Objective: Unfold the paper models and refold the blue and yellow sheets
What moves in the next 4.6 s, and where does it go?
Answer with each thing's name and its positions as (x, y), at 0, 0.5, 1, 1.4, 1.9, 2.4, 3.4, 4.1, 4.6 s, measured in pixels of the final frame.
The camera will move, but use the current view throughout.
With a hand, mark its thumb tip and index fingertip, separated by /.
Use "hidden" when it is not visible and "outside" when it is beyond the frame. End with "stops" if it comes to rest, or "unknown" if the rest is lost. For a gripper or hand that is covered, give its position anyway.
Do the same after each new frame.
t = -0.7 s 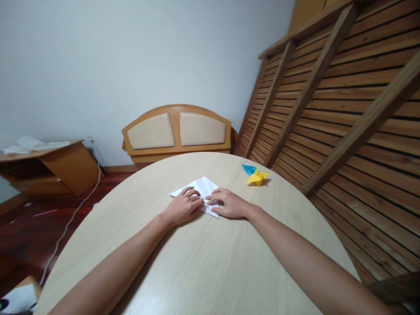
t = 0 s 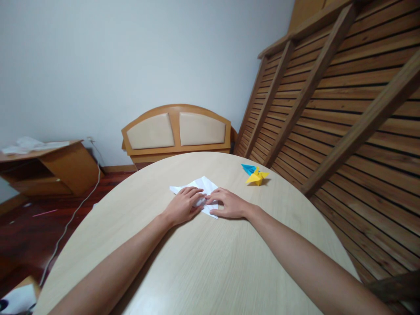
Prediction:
left hand: (202, 207)/(206, 198) (197, 200)/(193, 195) (196, 198)/(192, 197) (192, 194)/(190, 189) (201, 204)/(202, 195) (202, 205)/(203, 197) (203, 209)/(206, 198) (207, 217)/(210, 207) (206, 217)/(208, 200)
right hand: (210, 213)/(205, 205) (210, 217)/(202, 204) (209, 215)/(202, 205) (209, 216)/(201, 204) (209, 214)/(199, 202) (215, 199)/(209, 196) (214, 200)/(206, 201) (210, 206)/(206, 203) (211, 207)/(207, 195)

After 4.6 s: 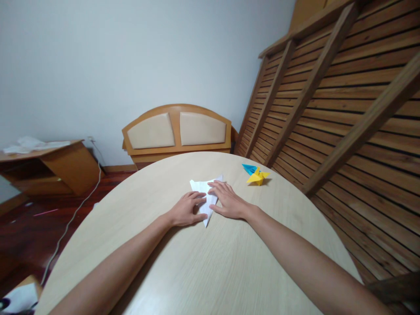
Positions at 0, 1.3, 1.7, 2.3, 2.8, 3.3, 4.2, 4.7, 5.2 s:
white folded paper: (207, 197) (207, 198) (206, 198) (206, 197) (204, 200) (198, 198) stops
left hand: (207, 217)/(208, 200) (203, 218)/(211, 202) (203, 218)/(211, 201) (204, 218)/(211, 203) (204, 216)/(210, 206) (203, 207)/(203, 201) (203, 213)/(207, 206) (203, 213)/(207, 206) (203, 208)/(204, 205)
right hand: (211, 207)/(208, 195) (205, 222)/(205, 193) (204, 229)/(202, 193) (213, 198)/(213, 188) (211, 203)/(207, 195) (210, 206)/(208, 204) (214, 197)/(219, 200) (213, 198)/(216, 199) (213, 197)/(212, 198)

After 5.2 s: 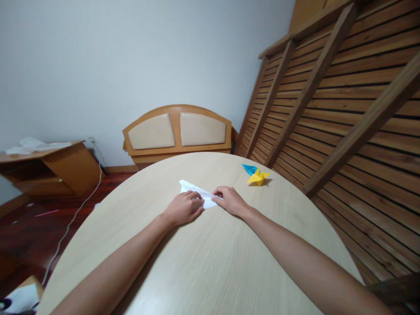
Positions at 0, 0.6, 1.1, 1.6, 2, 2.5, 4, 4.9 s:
left hand: (204, 208)/(204, 205) (203, 205)/(210, 199) (201, 205)/(204, 205) (200, 207)/(205, 207) (197, 209)/(205, 210) (198, 211)/(207, 209) (203, 200)/(202, 201) (199, 197)/(194, 200)
right hand: (213, 198)/(212, 198) (213, 200)/(213, 201) (215, 205)/(211, 205) (211, 210)/(210, 209) (211, 210)/(208, 210) (214, 199)/(217, 200) (206, 202)/(210, 201) (214, 195)/(209, 196)

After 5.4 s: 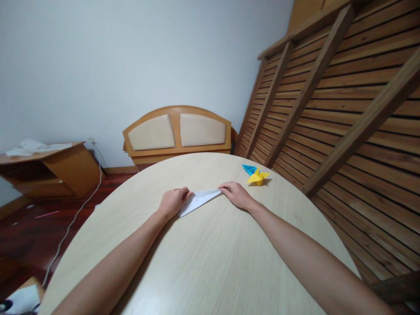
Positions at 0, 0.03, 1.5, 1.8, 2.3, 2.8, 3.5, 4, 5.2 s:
left hand: (191, 193)/(188, 196) (190, 192)/(187, 195) (202, 204)/(209, 201) (201, 203)/(207, 202) (199, 201)/(199, 205) (198, 200)/(201, 199) (204, 209)/(205, 207) (200, 203)/(202, 201) (199, 204)/(201, 201)
right hand: (221, 188)/(216, 189) (221, 188)/(217, 189) (210, 203)/(206, 201) (211, 202)/(207, 200) (210, 201)/(211, 202) (212, 198)/(209, 200) (213, 201)/(207, 201) (212, 203)/(206, 198) (223, 194)/(222, 196)

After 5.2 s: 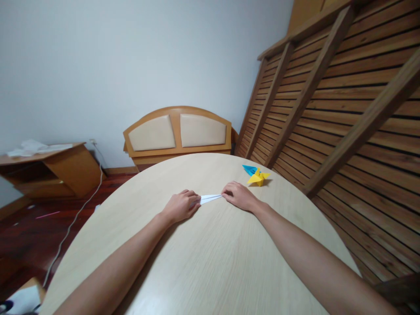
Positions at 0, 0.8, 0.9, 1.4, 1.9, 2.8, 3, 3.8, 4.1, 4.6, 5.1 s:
left hand: (199, 205)/(201, 202) (203, 207)/(203, 202) (203, 208)/(204, 202) (199, 201)/(202, 201) (196, 202)/(210, 195) (202, 200)/(202, 200) (204, 201)/(203, 203) (201, 198)/(200, 201) (197, 197)/(196, 199) (189, 192)/(189, 192) (205, 199)/(202, 202)
right hand: (223, 194)/(222, 196) (216, 200)/(210, 198) (215, 200)/(211, 199) (212, 201)/(210, 201) (216, 197)/(212, 198) (212, 202)/(211, 198) (208, 202)/(210, 202) (212, 199)/(214, 199) (215, 197)/(217, 197) (219, 194)/(220, 195) (207, 201)/(210, 202)

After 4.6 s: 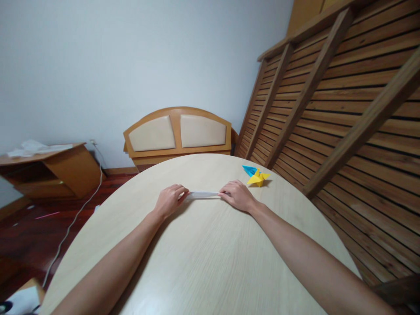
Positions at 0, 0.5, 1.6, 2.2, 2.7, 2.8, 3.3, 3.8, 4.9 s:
white folded paper: (201, 195) (207, 201) (200, 195) (206, 201) (204, 198) (203, 197) (201, 195) (201, 193) (231, 174)
left hand: (189, 192)/(189, 193) (205, 200)/(203, 203) (192, 196)/(191, 199) (203, 199)/(201, 202) (197, 196)/(197, 199) (196, 196)/(195, 199) (190, 193)/(191, 195) (190, 190)/(191, 183) (196, 200)/(197, 192)
right hand: (219, 195)/(220, 195) (208, 202)/(211, 202) (220, 191)/(219, 191) (209, 199)/(211, 200) (215, 195)/(216, 197) (217, 195)/(216, 196) (219, 193)/(219, 195) (218, 193)/(218, 194) (239, 183)/(236, 181)

